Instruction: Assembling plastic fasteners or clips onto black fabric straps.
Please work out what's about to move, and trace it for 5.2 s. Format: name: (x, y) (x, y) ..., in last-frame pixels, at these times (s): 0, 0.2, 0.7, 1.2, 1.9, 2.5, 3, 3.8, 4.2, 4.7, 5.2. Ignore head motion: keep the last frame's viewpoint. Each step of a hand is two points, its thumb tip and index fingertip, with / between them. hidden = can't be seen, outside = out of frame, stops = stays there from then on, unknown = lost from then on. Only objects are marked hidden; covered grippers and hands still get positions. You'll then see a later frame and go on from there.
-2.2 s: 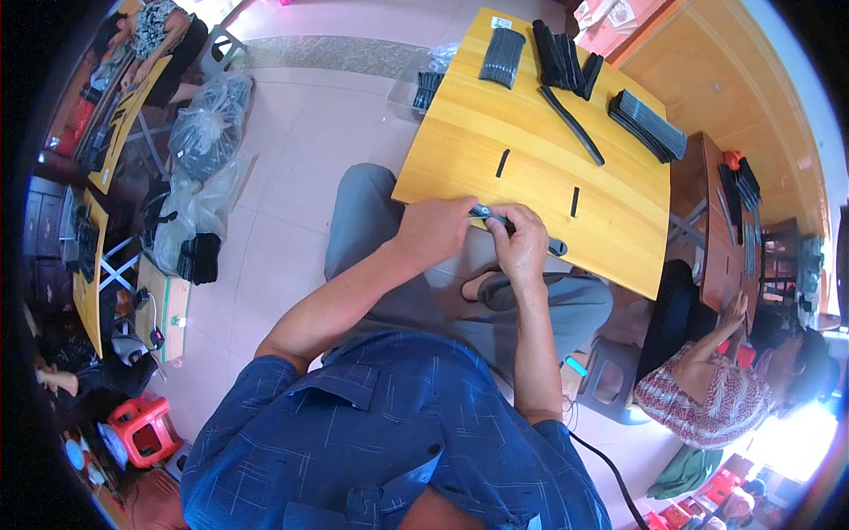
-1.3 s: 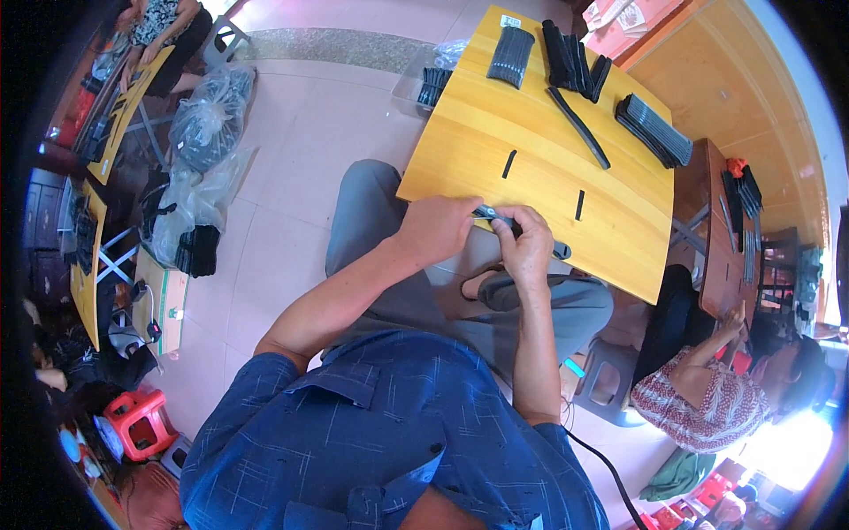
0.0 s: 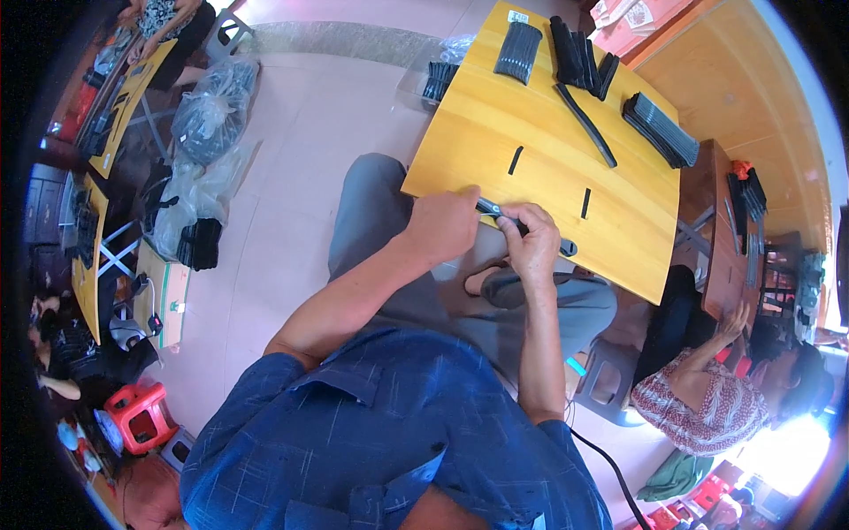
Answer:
stack of grey-black straps with white logo: (524, 225) (525, 228) (524, 227) (525, 226) (523, 222) (527, 220) (506, 241) (527, 246) (491, 231) (485, 234) (482, 234)
black fabric strap: hidden hidden hidden hidden hidden hidden hidden (643, 232) (634, 226) (639, 215) (649, 191)
yellow-handled awl: hidden hidden hidden hidden hidden (464, 189) (484, 207) (446, 260) (441, 250) (435, 239) (429, 229)
left hand: (474, 218)/(473, 195) (473, 220)/(469, 200) (466, 209)/(471, 199) (461, 203)/(475, 196) (455, 197)/(474, 200) (456, 198)/(459, 192) (507, 220)/(483, 235) (473, 252)/(462, 264) (436, 237)/(423, 255) (430, 235)/(423, 254) (429, 238)/(420, 256)
right hand: (502, 221)/(506, 213) (502, 221)/(506, 214) (504, 222)/(506, 213) (505, 222)/(507, 214) (480, 209)/(487, 204) (488, 204)/(494, 203) (503, 215)/(505, 218) (669, 223)/(669, 213) (661, 234)/(669, 238) (621, 205)/(644, 208) (631, 168)/(654, 166)

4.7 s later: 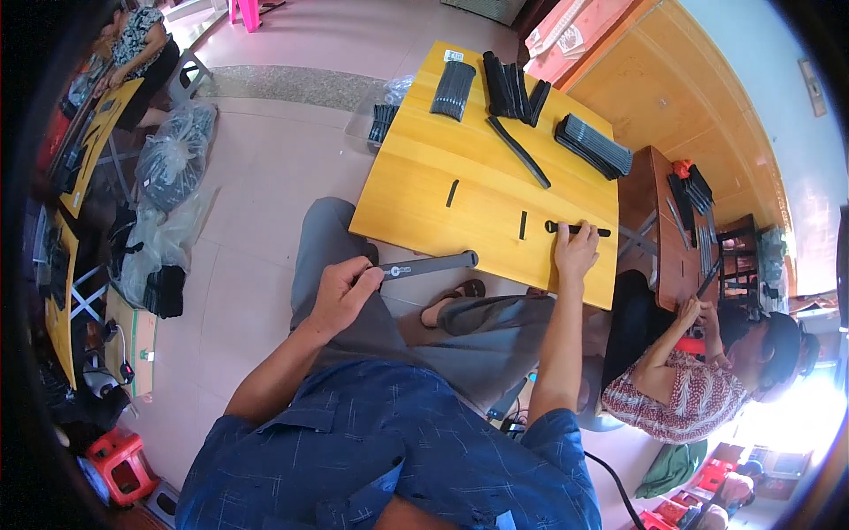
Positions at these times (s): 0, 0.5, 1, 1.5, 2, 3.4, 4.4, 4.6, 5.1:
stack of grey-black straps with white logo: (427, 265) (425, 265) (421, 253) (430, 240) (441, 238) (452, 241) (450, 245) (450, 247) (442, 244)
black fabric strap: (578, 229) (585, 205) stops
yellow-handled awl: (381, 273) (376, 265) (368, 258) (368, 240) hidden (406, 225) hidden hidden hidden
left hand: (377, 270)/(372, 288) (376, 273)/(370, 291) (377, 262)/(366, 277) (385, 239)/(380, 259) (386, 231)/(389, 242) (406, 243)/(411, 236) (408, 240)/(397, 237) (406, 240)/(394, 240) (390, 232)/(385, 231)
right hand: (561, 223)/(584, 222) (566, 187)/(590, 181) (546, 166)/(544, 152) (477, 195)/(479, 175) (435, 242)/(433, 229) (431, 239)/(434, 232) (430, 244)/(433, 238) stops

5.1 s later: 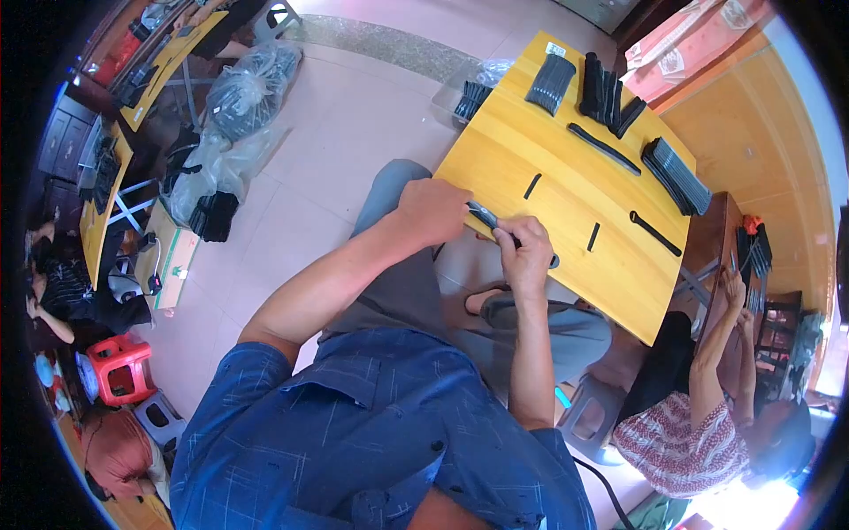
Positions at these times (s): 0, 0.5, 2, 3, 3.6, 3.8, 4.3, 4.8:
left hand: (464, 209)/(458, 206) (463, 210)/(461, 200) (456, 202)/(461, 203) (454, 196)/(461, 194) (451, 199)/(469, 198) (452, 196)/(471, 199) (451, 198)/(470, 202) (459, 188)/(473, 201)
right hand: (499, 232)/(502, 225) (500, 232)/(503, 226) (487, 211)/(490, 208) (488, 213)/(489, 209) stops

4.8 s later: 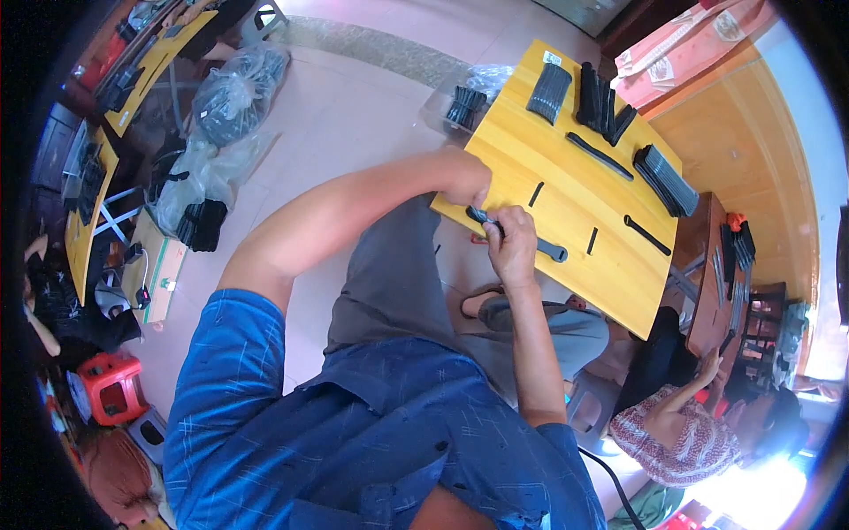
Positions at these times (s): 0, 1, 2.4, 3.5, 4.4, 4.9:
stack of grey-black straps with white logo: (516, 235) (518, 235) (498, 260) (474, 313) (403, 157) (405, 193)
black fabric strap: hidden hidden hidden hidden (648, 279) (629, 259)
yellow-handled awl: hidden hidden (467, 221) hidden (336, 193) (342, 217)
left hand: (464, 196)/(476, 208) (461, 203)/(471, 209) (489, 228)/(467, 237) (480, 265)/(460, 270) (325, 143)/(330, 167) (334, 168)/(340, 192)
right hand: (488, 225)/(493, 219) (479, 221)/(487, 216) (488, 227)/(488, 231) (482, 277)/(492, 284) (677, 295)/(666, 297) (657, 283)/(665, 290)

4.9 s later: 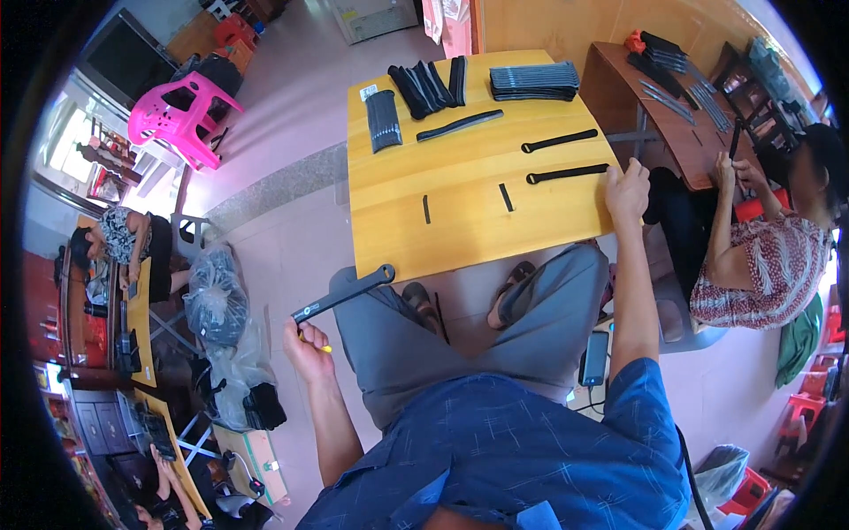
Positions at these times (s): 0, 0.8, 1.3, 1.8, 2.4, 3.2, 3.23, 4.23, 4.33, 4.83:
stack of grey-black straps with white logo: (344, 294) (376, 288) (411, 245) (443, 248) (437, 244) (443, 248) stops
black fabric strap: (569, 172) (574, 159) (573, 148) stops
yellow-handled awl: (316, 344) (334, 325) (355, 263) (390, 275) (382, 278) (402, 267) (402, 267) (402, 264) stops
left hand: (284, 317)/(300, 329) (305, 295)/(319, 310) (335, 235)/(347, 248) (383, 248)/(398, 260) (382, 284)/(383, 271) (407, 278)/(413, 261) (407, 278)/(413, 261) (405, 275)/(413, 261) stops
right hand: (610, 167)/(624, 164) (552, 166)/(560, 143) (552, 150)/(563, 128) (436, 254)/(429, 236) (429, 247)/(425, 242) (432, 255)/(429, 246) stops

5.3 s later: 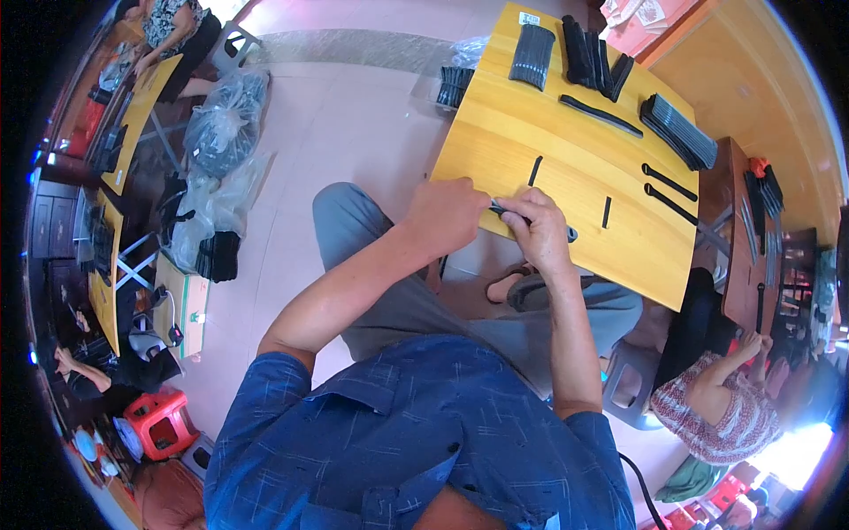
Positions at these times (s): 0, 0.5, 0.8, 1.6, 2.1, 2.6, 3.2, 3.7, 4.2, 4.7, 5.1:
stack of grey-black straps with white logo: (527, 219) (522, 217) (522, 215) (516, 213) (517, 212) (520, 218) (522, 220) (524, 219) (488, 238) (492, 247) (506, 286)
yellow-handled awl: hidden hidden hidden (450, 192) (448, 196) (456, 188) (455, 190) (455, 192) (455, 217) (466, 212) (479, 225)
left hand: (473, 209)/(476, 210) (459, 206)/(463, 203) (454, 203)/(458, 201) (444, 194)/(449, 192) (443, 199)/(448, 198) (445, 200)/(464, 182) (443, 189)/(463, 196) (439, 201)/(451, 196) (476, 223)/(455, 236) (478, 220)/(467, 233) (495, 231)/(478, 241)
right hand: (505, 218)/(501, 203) (506, 217)/(502, 205) (508, 213)/(503, 202) (509, 216)/(505, 205) (511, 215)/(507, 206) (474, 205)/(476, 192) (475, 205)/(475, 185) (480, 192)/(476, 184) (474, 221)/(484, 223) (489, 222)/(500, 221) (496, 243)/(507, 250)

